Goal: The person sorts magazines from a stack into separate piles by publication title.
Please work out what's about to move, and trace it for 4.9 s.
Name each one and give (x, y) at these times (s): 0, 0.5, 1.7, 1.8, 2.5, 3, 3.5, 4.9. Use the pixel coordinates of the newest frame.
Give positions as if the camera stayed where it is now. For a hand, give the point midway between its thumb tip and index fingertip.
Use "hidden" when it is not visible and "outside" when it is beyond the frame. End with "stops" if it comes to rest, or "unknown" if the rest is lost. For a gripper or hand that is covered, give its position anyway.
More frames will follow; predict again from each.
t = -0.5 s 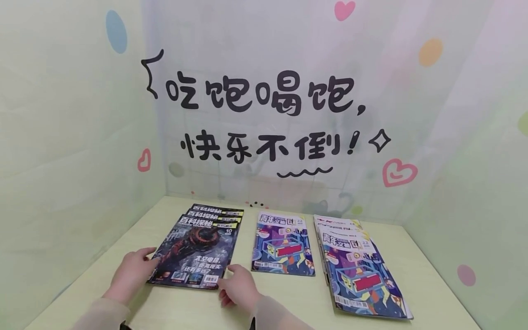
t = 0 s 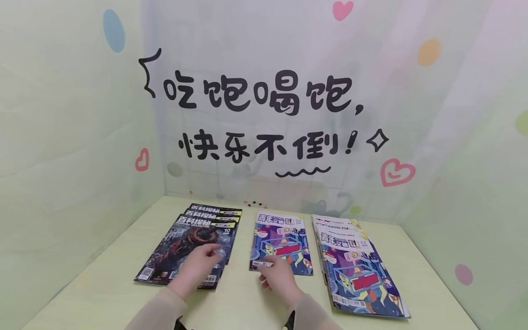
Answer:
colorful purple cartoon magazine: (280, 241) (281, 241) (280, 245) (279, 246) (279, 250) (278, 252) (278, 253) (321, 256)
left hand: (212, 249) (245, 250) (242, 255) (242, 256) (239, 260) (237, 263) (240, 262) (283, 271)
right hand: (252, 261) (287, 254) (294, 257) (295, 258) (298, 261) (296, 266) (297, 266) (347, 273)

